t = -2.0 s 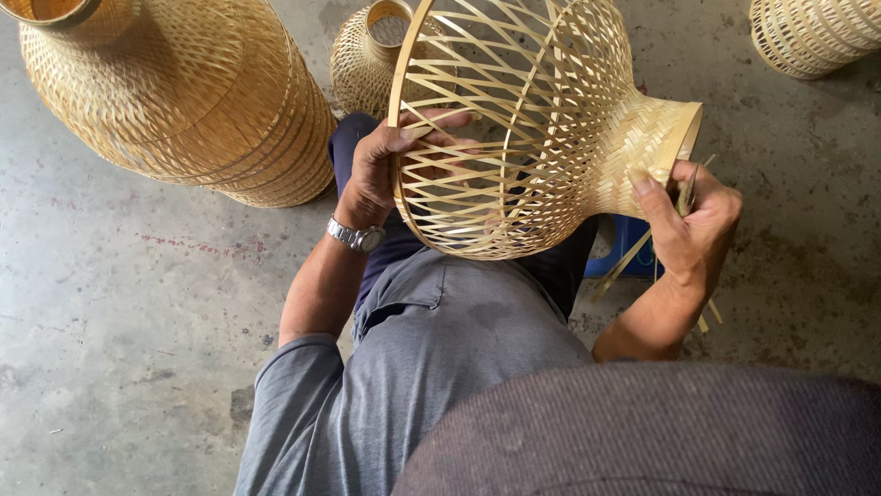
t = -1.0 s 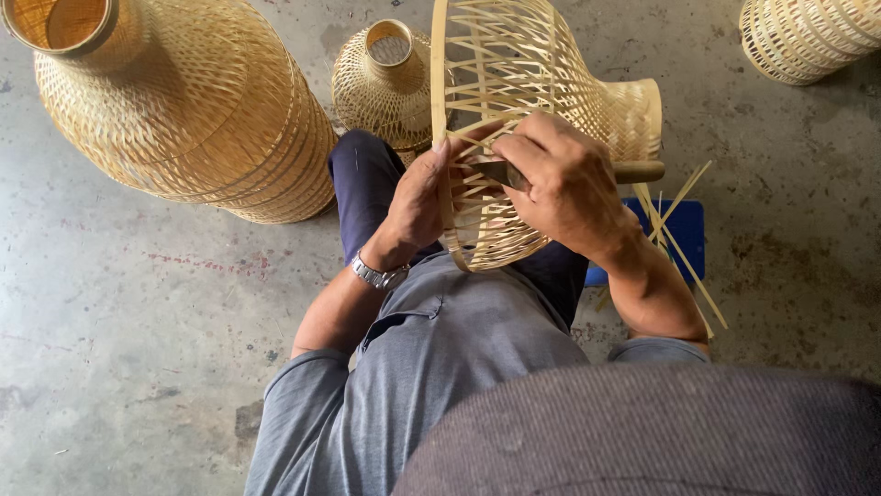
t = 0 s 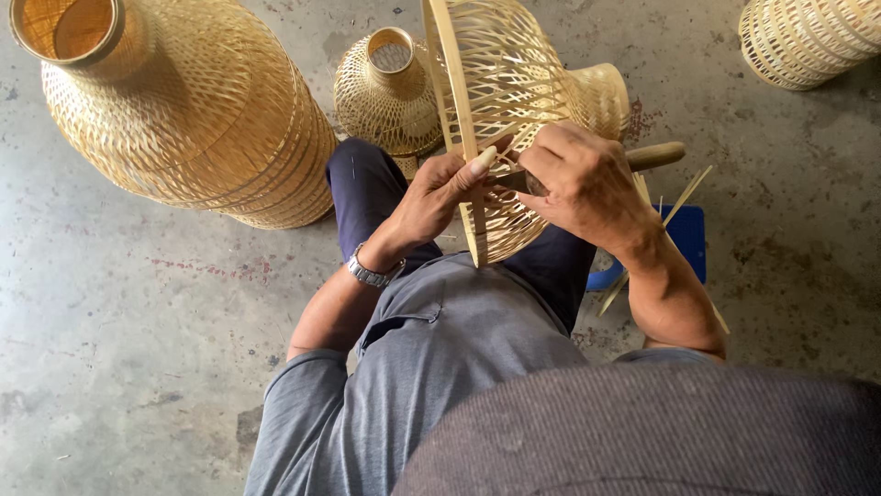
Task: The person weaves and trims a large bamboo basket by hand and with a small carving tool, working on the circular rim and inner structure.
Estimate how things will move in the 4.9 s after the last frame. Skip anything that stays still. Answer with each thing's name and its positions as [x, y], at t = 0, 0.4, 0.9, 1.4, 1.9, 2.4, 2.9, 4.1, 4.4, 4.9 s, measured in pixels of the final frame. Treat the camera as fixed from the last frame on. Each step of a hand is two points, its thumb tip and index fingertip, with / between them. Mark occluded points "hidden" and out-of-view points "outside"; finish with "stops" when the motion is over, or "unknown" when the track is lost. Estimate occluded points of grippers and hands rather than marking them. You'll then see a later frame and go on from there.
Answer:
open-weave bamboo basket: [520, 110] [502, 98] [450, 86] [411, 98] [456, 93] [451, 109] [417, 128] [455, 129] stops
wooden-handled carving knife: [589, 167] [587, 165] [601, 196] [560, 177] [632, 143] [628, 154] [611, 171] [511, 173] [509, 173] [507, 143]
left hand: [482, 159]/[510, 147] [497, 147]/[517, 136] [382, 84]/[409, 93] [290, 126]/[314, 97] [338, 132]/[340, 93] [341, 126]/[345, 112] [349, 135]/[351, 126] [423, 171]/[432, 130] [423, 174]/[434, 130] [415, 151]/[435, 117]
right hand: [514, 191]/[531, 169] [523, 150]/[535, 144] [573, 142]/[594, 130] [537, 152]/[542, 150] [584, 133]/[603, 140] [583, 143]/[602, 145] [567, 149]/[586, 149] [439, 181]/[444, 159] [442, 183]/[447, 170] [437, 152]/[458, 150]

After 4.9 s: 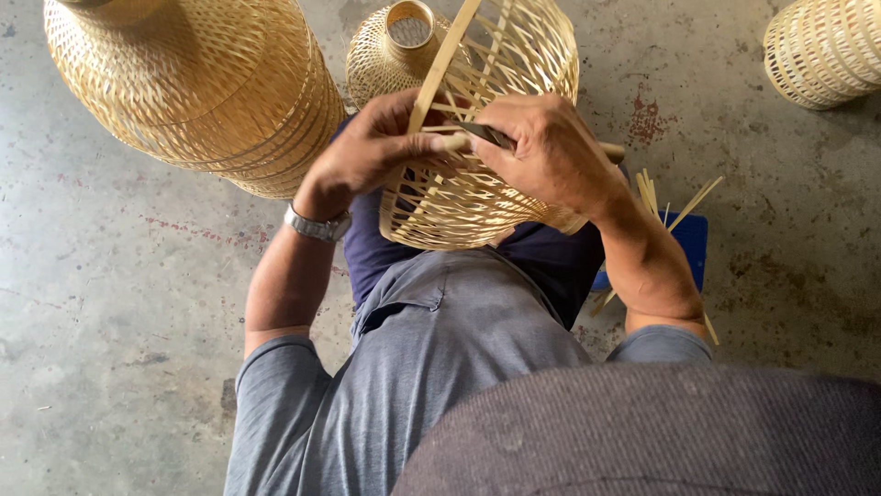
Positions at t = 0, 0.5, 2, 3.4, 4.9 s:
open-weave bamboo basket: [485, 127] [490, 122] [494, 147] [497, 150] [506, 150]
wooden-handled carving knife: [540, 142] [531, 113] [571, 137] [561, 127] [586, 181]
left hand: [445, 141]/[467, 108] [427, 101]/[465, 75] [415, 136]/[459, 123] [423, 129]/[491, 133] [471, 123]/[478, 111]
right hand: [466, 144]/[488, 145] [471, 105]/[511, 113] [463, 138]/[498, 127] [488, 130]/[497, 108] [512, 181]/[516, 171]

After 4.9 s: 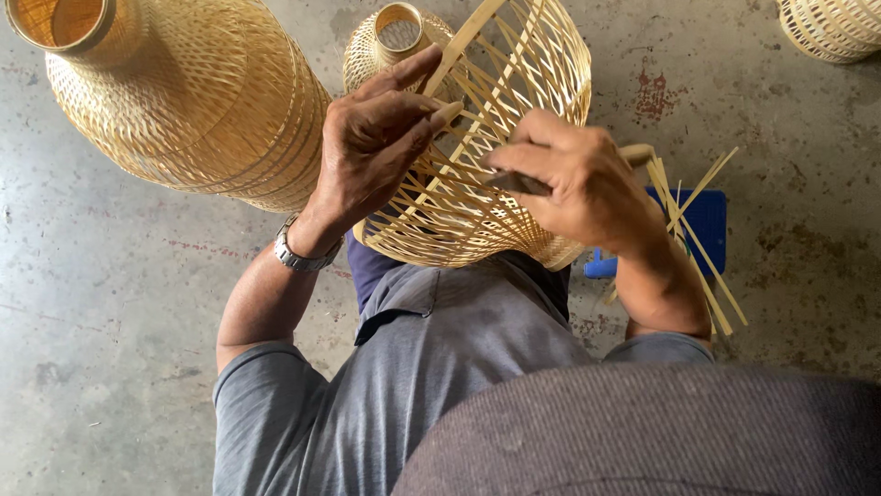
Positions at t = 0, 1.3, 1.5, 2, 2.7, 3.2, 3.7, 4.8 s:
open-weave bamboo basket: [482, 145] [483, 139] [478, 137] [418, 119] [363, 118] [359, 115] [359, 106] [364, 109]
wooden-handled carving knife: [567, 168] [585, 210] [575, 215] [586, 199] [512, 167] [465, 89] [429, 83] [429, 87]
left hand: [441, 121]/[448, 108] [428, 83]/[429, 88] [419, 78]/[421, 84] [287, 53]/[300, 67] [222, 65]/[237, 68] [214, 59]/[230, 59] [220, 48]/[237, 59] [233, 57]/[252, 59]
right hand: [493, 175]/[494, 165] [520, 193]/[498, 159] [509, 198]/[494, 156] [518, 182]/[529, 142] [443, 182]/[436, 141] [384, 140]/[365, 105] [358, 130]/[343, 104] [353, 120]/[360, 103]

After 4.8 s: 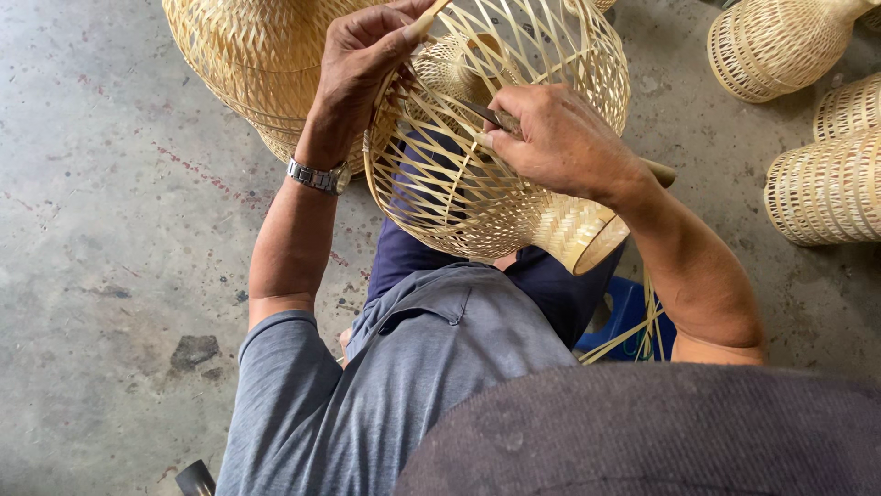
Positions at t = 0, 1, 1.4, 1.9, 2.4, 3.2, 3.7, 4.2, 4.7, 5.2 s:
open-weave bamboo basket: [498, 131] [503, 126] [501, 124] [486, 121] [482, 121] [491, 123] [491, 122] [492, 122] [502, 123] [513, 133]
wooden-handled carving knife: [567, 142] [579, 149] [601, 148] [609, 147] [622, 166] [600, 161] [594, 163] [593, 163] [619, 156] [633, 162]
left hand: [413, 31]/[421, 39] [423, 35]/[409, 61] [416, 33]/[406, 53] [398, 35]/[392, 57] [366, 36]/[368, 53] [404, 48]/[405, 69] [407, 46]/[407, 66] [411, 50]/[411, 70] [428, 64]/[431, 48] [449, 90]/[451, 63]
right hand: [488, 135]/[496, 124] [495, 145]/[509, 126] [519, 132]/[528, 121] [525, 132]/[536, 106] [531, 145]/[537, 133] [512, 141]/[513, 121] [519, 135]/[518, 135] [512, 142]/[514, 131] [524, 147]/[530, 151] [522, 183]/[544, 159]

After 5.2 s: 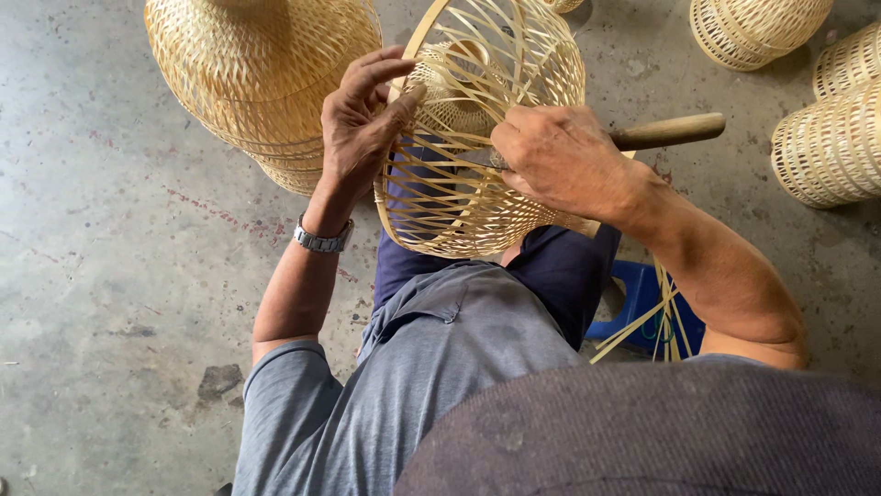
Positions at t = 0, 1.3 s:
open-weave bamboo basket: [485, 131] [506, 146]
wooden-handled carving knife: [606, 142] [588, 164]
left hand: [417, 99]/[415, 73] [444, 133]/[460, 128]
right hand: [501, 178]/[518, 151] [518, 169]/[534, 169]

